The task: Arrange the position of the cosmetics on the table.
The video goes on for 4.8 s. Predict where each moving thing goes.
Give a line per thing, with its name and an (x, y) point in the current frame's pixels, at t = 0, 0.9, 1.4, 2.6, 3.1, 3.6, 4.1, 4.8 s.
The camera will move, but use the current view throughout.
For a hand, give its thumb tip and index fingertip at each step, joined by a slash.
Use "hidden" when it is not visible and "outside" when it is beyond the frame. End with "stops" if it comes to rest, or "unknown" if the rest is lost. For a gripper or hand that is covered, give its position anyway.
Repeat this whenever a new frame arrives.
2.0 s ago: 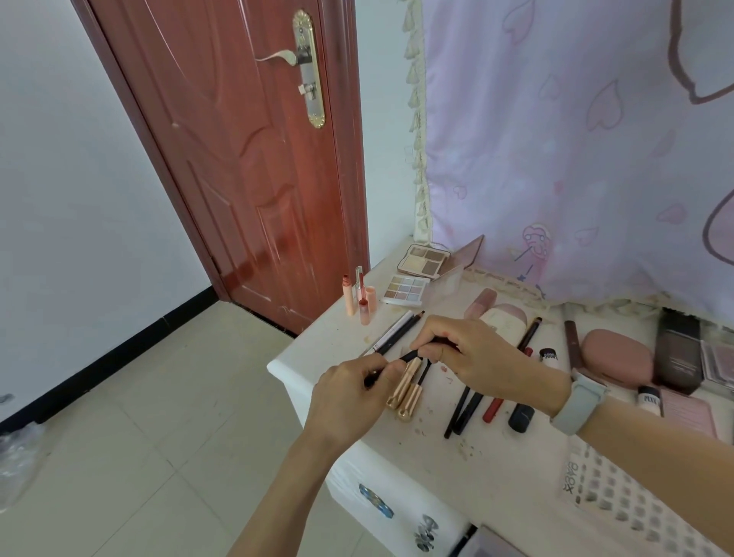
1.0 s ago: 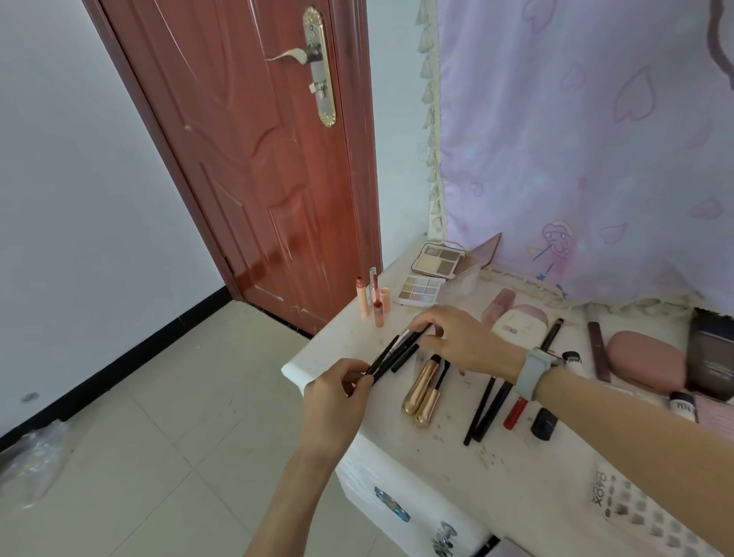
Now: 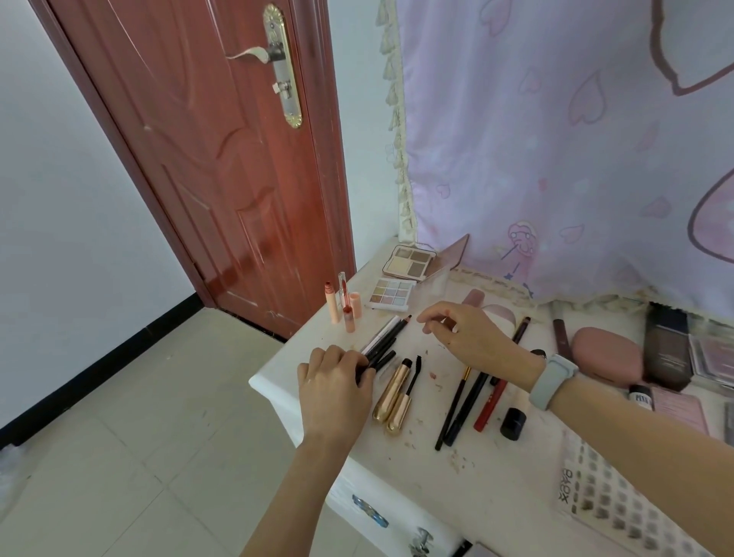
black eyeliner pen: (372, 361) (361, 383) stops
silver mascara tube: (381, 334) (380, 339) (376, 342) (377, 354) (371, 359) (356, 368) (276, 337) (309, 307)
mascara wand with silver cap: hidden hidden hidden hidden hidden (390, 348) (379, 299) (340, 327)
left hand: (367, 360)/(363, 356) (354, 345)/(359, 356) (349, 350)/(350, 347) (379, 348)/(372, 372) (379, 353)/(367, 361) (367, 358)/(361, 359) (287, 323)/(299, 322) (320, 316)/(322, 307)
right hand: (430, 319)/(415, 318) (432, 353)/(419, 338) (421, 357)/(415, 348) (398, 324)/(392, 313) (389, 313)/(388, 340) (391, 335)/(389, 340) (387, 307)/(384, 307) (339, 325)/(343, 323)

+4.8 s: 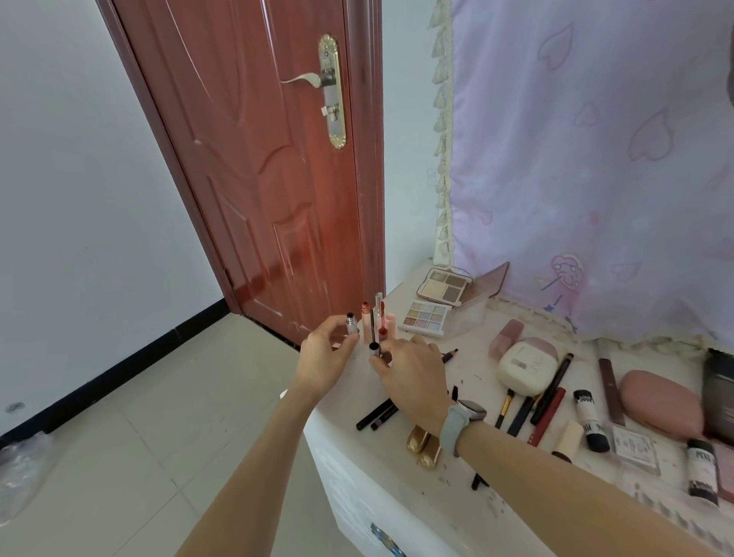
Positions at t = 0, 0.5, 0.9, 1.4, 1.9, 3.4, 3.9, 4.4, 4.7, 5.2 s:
pink lip gloss bottle: (506, 339) (506, 339) (506, 338) (520, 313) (433, 359) (390, 354) (390, 358) (384, 357) (380, 367) (370, 391)
pink lip gloss applicator cap: hidden hidden hidden hidden hidden (431, 356) (430, 364) (422, 360) (416, 369) (404, 377)
left hand: (355, 335)/(357, 326) (354, 345)/(351, 325) (340, 370)/(327, 349) (339, 369)/(327, 349) (427, 373)/(432, 367) (418, 365)/(400, 332) (397, 353)/(400, 342) (391, 347)/(390, 340) (389, 357)/(386, 352) (365, 369)/(382, 395)
right hand: (373, 345)/(377, 344) (397, 336)/(403, 346) (493, 342)/(515, 321) (496, 323)/(514, 291) (408, 408)/(416, 321) (423, 323)/(420, 340) (427, 343)/(428, 345) (419, 353)/(414, 331) (412, 365)/(400, 344) (419, 378)/(404, 360)

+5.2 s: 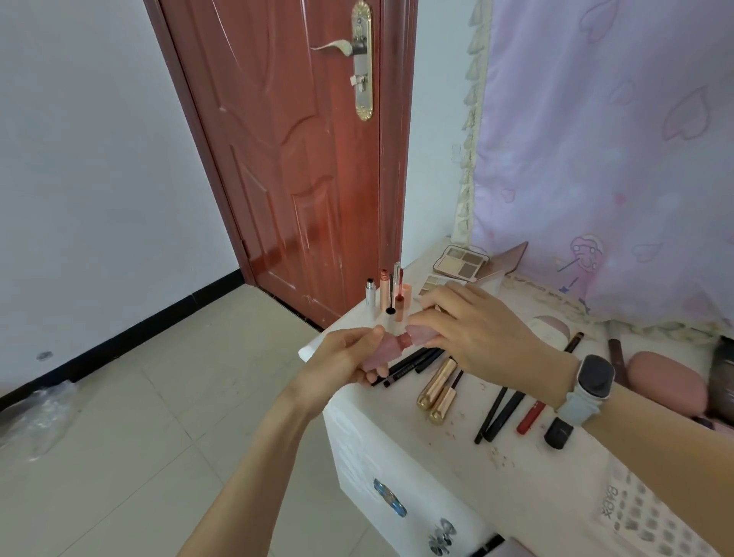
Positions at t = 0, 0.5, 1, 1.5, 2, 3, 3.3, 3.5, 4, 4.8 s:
pink lip gloss bottle: (385, 349) (339, 327) (353, 320) (362, 316) stops
pink lip gloss applicator cap: (422, 333) (411, 327) (380, 335) stops
white oval bottle: (548, 333) (548, 333) (548, 333) (548, 333) (544, 339) (621, 335) (631, 325) (610, 322) (597, 332) (544, 302)
rounded bottle cap: hidden hidden hidden hidden hidden hidden (669, 308) (644, 311) (633, 326) (650, 322)
left hand: (383, 328)/(397, 353) (340, 328)/(345, 317) (353, 325)/(356, 310) (357, 322)/(357, 301) (421, 338)/(425, 320) (635, 356)/(601, 308) (580, 281)/(601, 318) (573, 281)/(584, 319) (566, 293)/(577, 333) (550, 317)/(533, 293)
right hand: (433, 341)/(420, 323) (403, 330)/(404, 324) (378, 326)/(386, 329) (373, 335)/(392, 335) (515, 319)/(541, 296) (629, 291)/(626, 313) (654, 320)/(660, 297) (672, 305)/(667, 296) (633, 304)/(630, 298) (641, 323)/(635, 301)

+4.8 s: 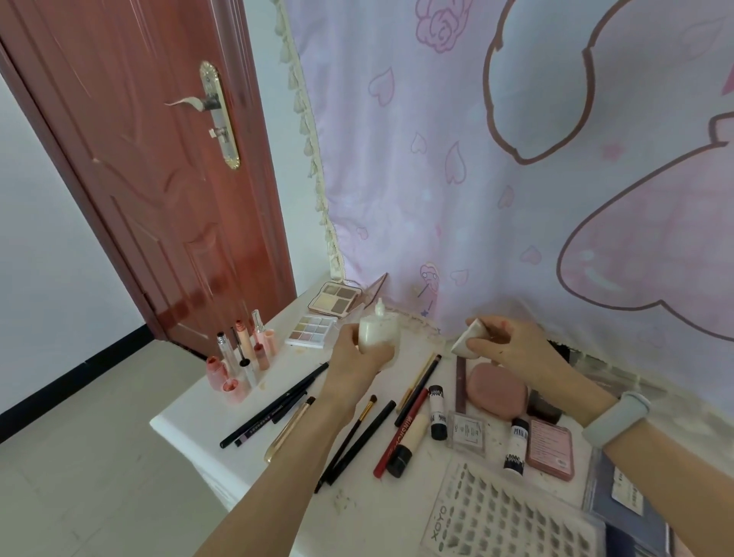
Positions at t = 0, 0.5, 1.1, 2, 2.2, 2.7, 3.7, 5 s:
white oval bottle: (380, 334) (399, 321) stops
rounded bottle cap: (470, 339) (452, 341) (433, 337) (420, 343) stops
black and gold makeup brush: (346, 442) (346, 442) (346, 442) (346, 442) (346, 442) (352, 431) (374, 373) (370, 362)
thick black makeup pen: (361, 442) (361, 442) (361, 442) (361, 442) (361, 442) (361, 442) (361, 442) (368, 425)
left hand: (392, 346)/(376, 325) (409, 324)/(394, 319) (402, 343)/(382, 318) (390, 370)/(390, 362) (375, 358)/(379, 344) (337, 425)/(341, 407) (369, 467)/(361, 441) (343, 454)/(344, 441)
right hand: (464, 341)/(459, 321) (450, 349)/(449, 332) (420, 345)/(425, 327) (428, 337)/(420, 326) (430, 347)/(418, 343) (359, 408)/(351, 404) (406, 364)/(407, 370) (394, 401)/(376, 394)

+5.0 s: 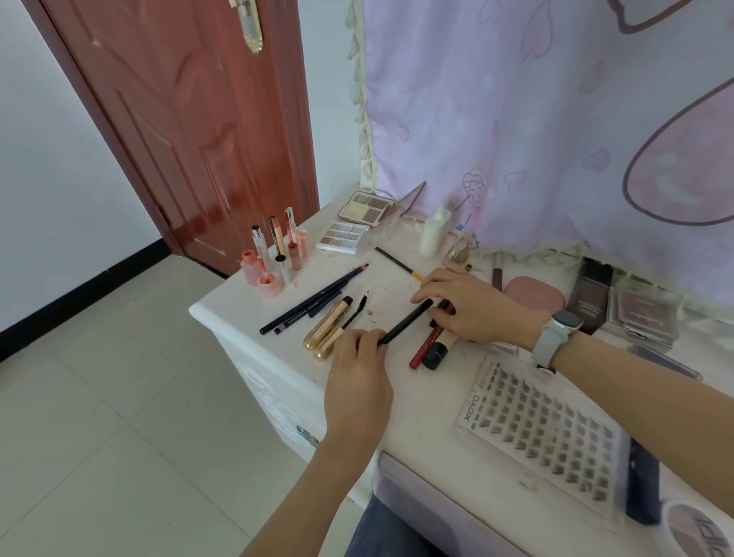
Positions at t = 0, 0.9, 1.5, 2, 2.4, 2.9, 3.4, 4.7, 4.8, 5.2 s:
black and gold makeup brush: (404, 266) (404, 266) (404, 266) (404, 266) (404, 266) (404, 266) (404, 266) (413, 253) (413, 253) (405, 263)
thick black makeup pen: (404, 324) (414, 343) (399, 322) (383, 322) stops
black pen cap: hidden hidden (457, 277) (400, 338) (382, 326) stops
thin yellow makeup brush: (443, 297) (443, 297) (443, 297) (443, 294) (443, 292) (444, 288) (415, 265) (407, 254) (407, 254) (399, 265)
left hand: (379, 347)/(380, 336) (420, 336)/(420, 353) (384, 349)/(385, 310) (361, 341)/(365, 329) (385, 352)/(384, 330) stops
right hand: (429, 306)/(410, 298) (424, 316)/(431, 322) (468, 273)/(460, 266) (406, 323)/(392, 321) (435, 287)/(427, 289) (434, 286)/(431, 288) (435, 271)/(433, 271) (439, 265)/(434, 265) (438, 263)/(432, 263) (434, 270)/(425, 271)

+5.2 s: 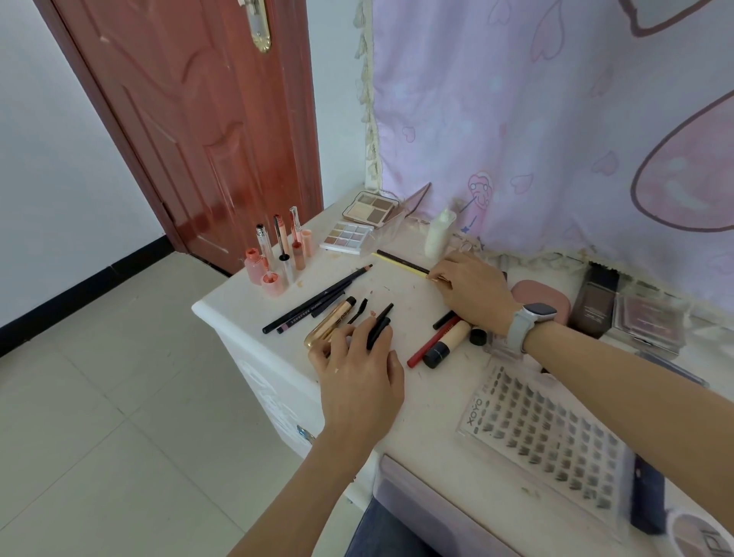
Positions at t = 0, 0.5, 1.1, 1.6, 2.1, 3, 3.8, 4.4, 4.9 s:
slim black makeup pencil: (445, 319) (440, 314) (441, 288) (432, 317) (417, 340) (401, 339) (383, 336) stops
slim black pencil cap: hidden hidden hidden hidden (441, 323) (472, 282) (394, 336) stops
beige tube with black cap: (447, 343) (447, 343) (447, 343) (447, 343) (447, 343) (447, 343) (447, 343) (447, 343) (451, 376)
left hand: (388, 352)/(387, 335) (384, 351)/(386, 340) (395, 343)/(389, 326) (420, 329)/(419, 322) (438, 324)/(412, 362) (386, 343)/(383, 329) (378, 350)/(372, 343) (397, 362)/(396, 355) (388, 362)/(390, 361)
right hand: (438, 272)/(429, 273) (436, 308)/(435, 309) (465, 258)/(462, 247) (443, 300)/(423, 298) (442, 306)/(428, 322) (487, 271)/(470, 271) (411, 312)/(396, 302) (421, 328)/(421, 328) (409, 341)/(410, 338)

